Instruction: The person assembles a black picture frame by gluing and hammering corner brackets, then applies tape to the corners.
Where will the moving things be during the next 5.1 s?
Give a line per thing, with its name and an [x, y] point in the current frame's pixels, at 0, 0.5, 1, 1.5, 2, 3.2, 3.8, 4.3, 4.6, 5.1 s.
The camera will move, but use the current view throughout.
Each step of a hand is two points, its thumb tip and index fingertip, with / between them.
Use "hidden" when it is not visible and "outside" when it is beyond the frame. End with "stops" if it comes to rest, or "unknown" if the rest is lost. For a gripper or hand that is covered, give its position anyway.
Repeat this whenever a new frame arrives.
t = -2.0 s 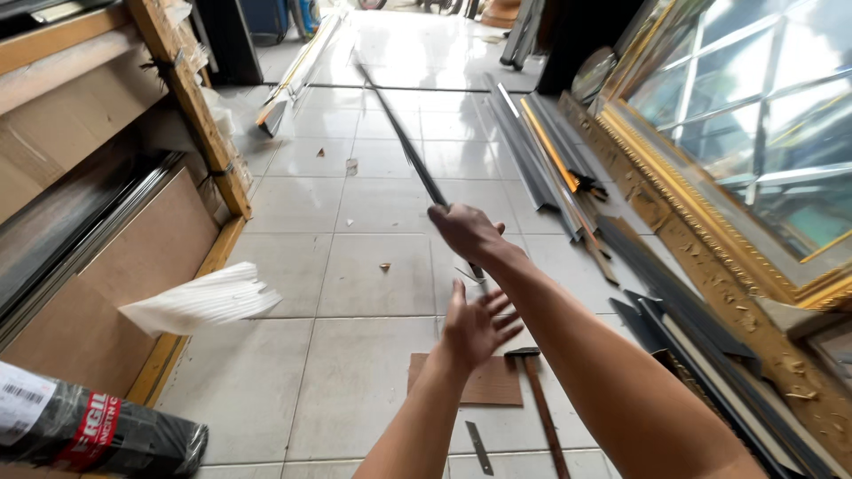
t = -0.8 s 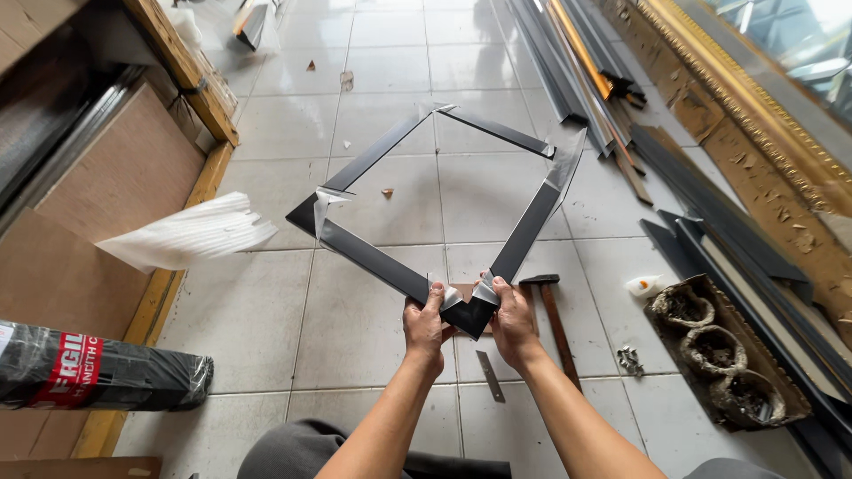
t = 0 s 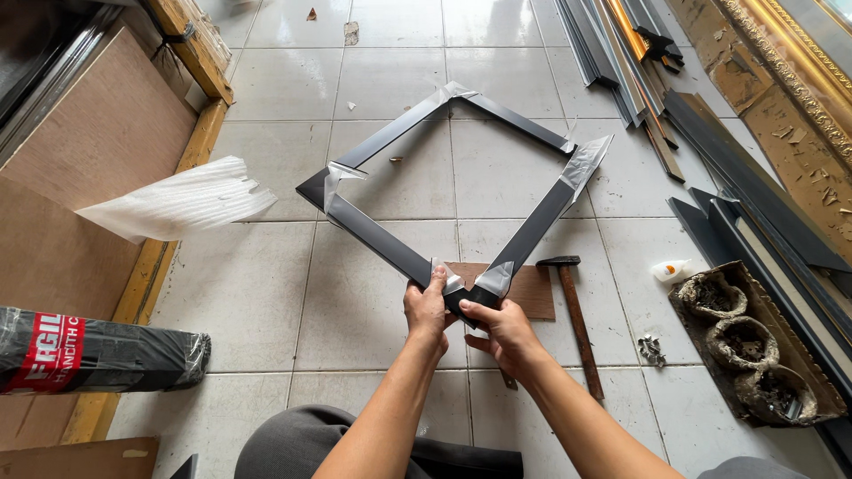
black picture frame: [450, 197] [451, 196] [453, 196] [454, 196] [455, 197] [455, 193] [460, 185] stops
right hand: [458, 302]/[471, 299] [502, 272]/[484, 304] [484, 284]/[487, 312] [463, 302]/[479, 313] [463, 296]/[477, 312] [466, 293]/[470, 319] [493, 269]/[480, 305] [449, 307]/[465, 318] [457, 314]/[467, 316] [475, 288]/[472, 295]

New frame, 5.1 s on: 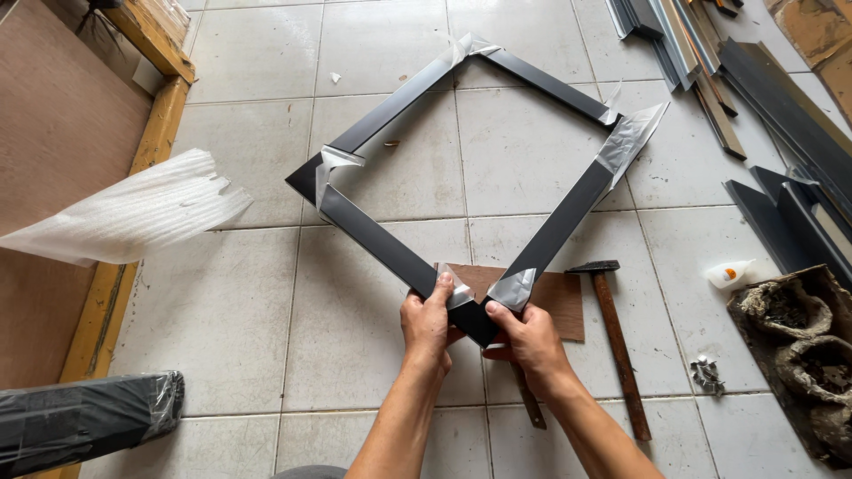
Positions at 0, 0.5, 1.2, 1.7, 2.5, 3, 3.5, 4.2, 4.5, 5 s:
small plywood board: [514, 302] [514, 302] [498, 302] [419, 375] [419, 375] [419, 375] [419, 375] [419, 375] [421, 374] [327, 428]
left hand: [448, 273]/[449, 284] [447, 268]/[444, 280] [428, 252]/[423, 264] [425, 246]/[449, 274] [429, 254]/[439, 276] [424, 255]/[442, 275] [427, 255]/[439, 279] [426, 255]/[438, 280] [427, 254]/[437, 277] [422, 253]/[441, 271]
right hand: [488, 304]/[485, 309] [524, 281]/[485, 328] [530, 307]/[535, 282] [512, 355]/[528, 384] [525, 294]/[514, 270] [504, 352]/[489, 327] [485, 342]/[486, 288] [477, 396]/[464, 344] [480, 370]/[489, 337] [434, 380]/[421, 346]

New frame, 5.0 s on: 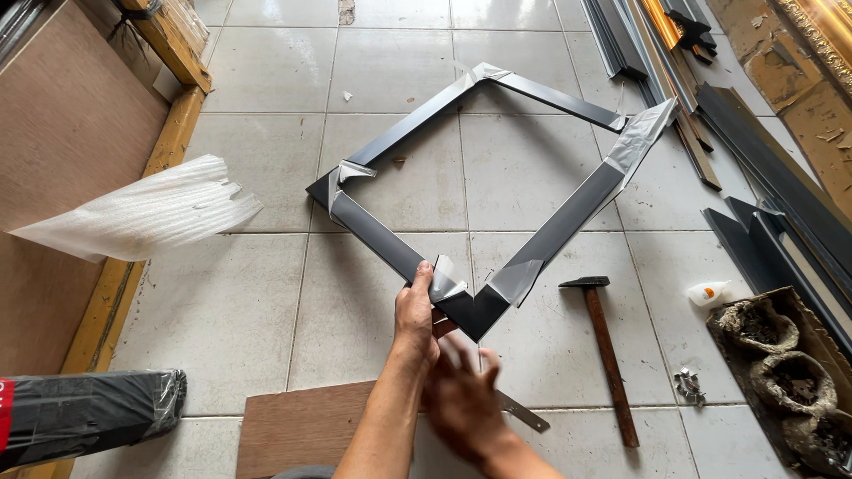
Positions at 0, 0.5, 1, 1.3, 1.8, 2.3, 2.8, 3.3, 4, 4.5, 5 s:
black picture frame: [479, 189] [477, 192] [479, 193] [480, 194] [480, 193] [483, 194] [487, 193] [521, 146] [549, 50] [562, 110] [555, 187]
left hand: [425, 263]/[443, 281] [434, 265]/[440, 281] [433, 266]/[444, 288] [438, 267]/[453, 285] [442, 267]/[451, 289] [441, 266]/[451, 288] [443, 265]/[465, 283] [456, 241]/[467, 268] [424, 203]/[449, 216] [440, 211]/[443, 232] [462, 211]/[468, 235]
right hand: [432, 388]/[420, 354] [537, 299]/[527, 290] [467, 319]/[488, 299] [521, 284]/[499, 307] [522, 288]/[496, 301] [496, 294]/[490, 302] [535, 293]/[497, 287] [566, 228]/[569, 227] [563, 256]/[556, 214] [516, 294]/[537, 283] [507, 331]/[522, 330]

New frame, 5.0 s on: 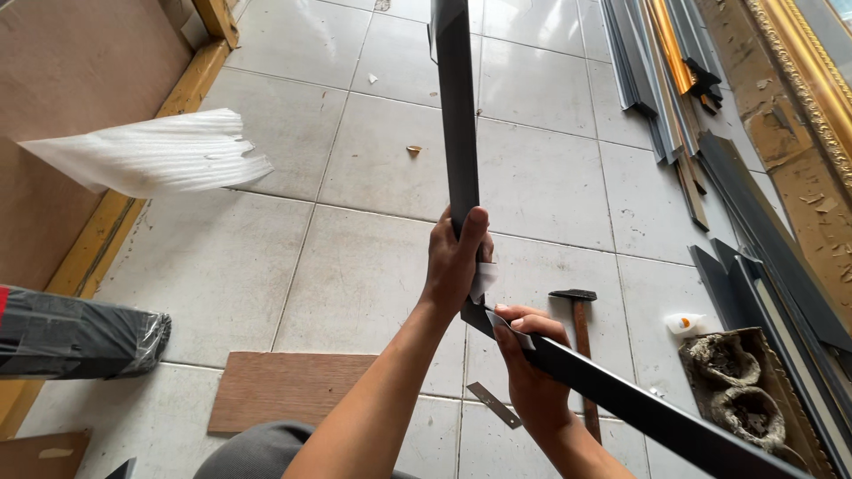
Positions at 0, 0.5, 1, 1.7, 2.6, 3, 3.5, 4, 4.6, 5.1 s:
black picture frame: [572, 200] [566, 234] [559, 260] [595, 257] [576, 201] [552, 199] [532, 244] stops
small white glue bottle: [684, 323] [684, 323] [684, 323] [684, 323] [667, 321] [613, 286] [535, 318] stops
left hand: [482, 208]/[479, 233] [493, 225]/[484, 242] [475, 201]/[477, 220] [495, 216]/[500, 234] [503, 233]/[509, 250] [494, 229]/[498, 246] [495, 226]/[495, 244] [494, 224]/[499, 238] stops
right hand: [503, 330]/[518, 331] [500, 342]/[503, 353] [483, 327]/[495, 339] [605, 299]/[607, 265] [663, 319]/[666, 313] [612, 287]/[620, 280] [537, 322]/[526, 311] [535, 328]/[521, 316] [528, 324]/[511, 313] [529, 322]/[510, 312]

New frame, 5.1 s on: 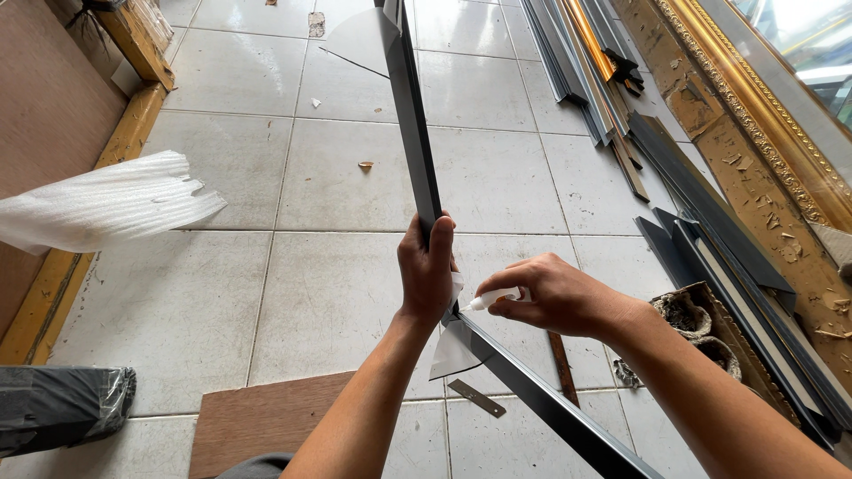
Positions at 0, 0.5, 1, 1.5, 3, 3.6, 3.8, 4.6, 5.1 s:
black picture frame: [486, 233] [486, 231] [487, 229] [491, 225] [496, 116] [449, 149] [449, 161] [441, 171] [439, 165]
small white glue bottle: [498, 297] [498, 297] [499, 296] [584, 267] [599, 289] stops
left hand: [443, 216]/[452, 230] [443, 217]/[454, 229] [446, 217]/[455, 229] [445, 219]/[453, 233] [403, 210]/[408, 228] [388, 230]/[395, 244] [392, 233]/[390, 242] [387, 240]/[389, 247] [387, 240]/[388, 245]
right hand: [494, 304]/[475, 299] [492, 304]/[477, 299] [492, 304]/[478, 297] [573, 272]/[585, 259] [491, 255]/[484, 269] [474, 251]/[478, 266] stops

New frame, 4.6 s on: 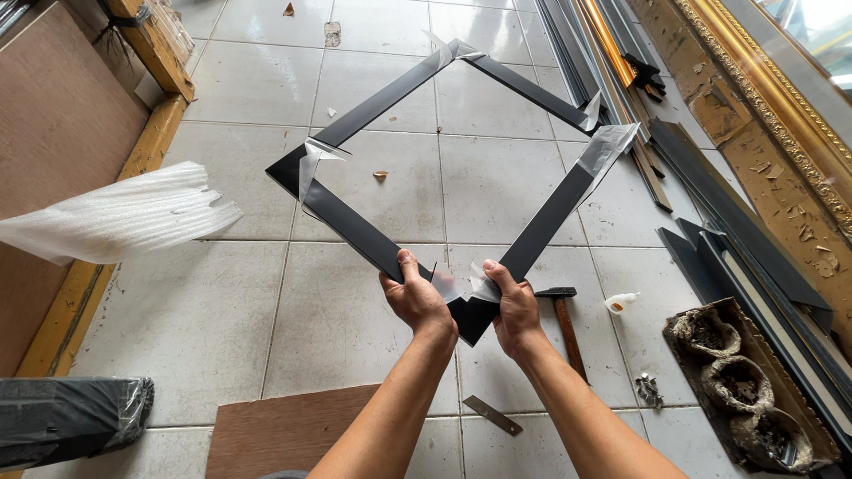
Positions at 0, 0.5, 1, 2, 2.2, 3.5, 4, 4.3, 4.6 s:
black picture frame: [455, 181] [454, 176] [457, 153] [457, 146] [456, 145] [530, 70] [492, 40] [423, 140] [414, 177]
left hand: [401, 252]/[403, 258] [400, 252]/[401, 257] [395, 252]/[400, 262] [395, 251]/[399, 263] [393, 251]/[399, 262] [436, 192]/[410, 190] [446, 185]/[441, 173] [384, 231]/[379, 223] [384, 228]/[378, 237]
right hand: [487, 263]/[493, 276] [486, 262]/[490, 275] [488, 256]/[491, 269] [486, 254]/[488, 268] [485, 252]/[488, 269] [519, 210]/[525, 242] [536, 251]/[601, 233] [535, 249]/[521, 243] [512, 242]/[509, 245]

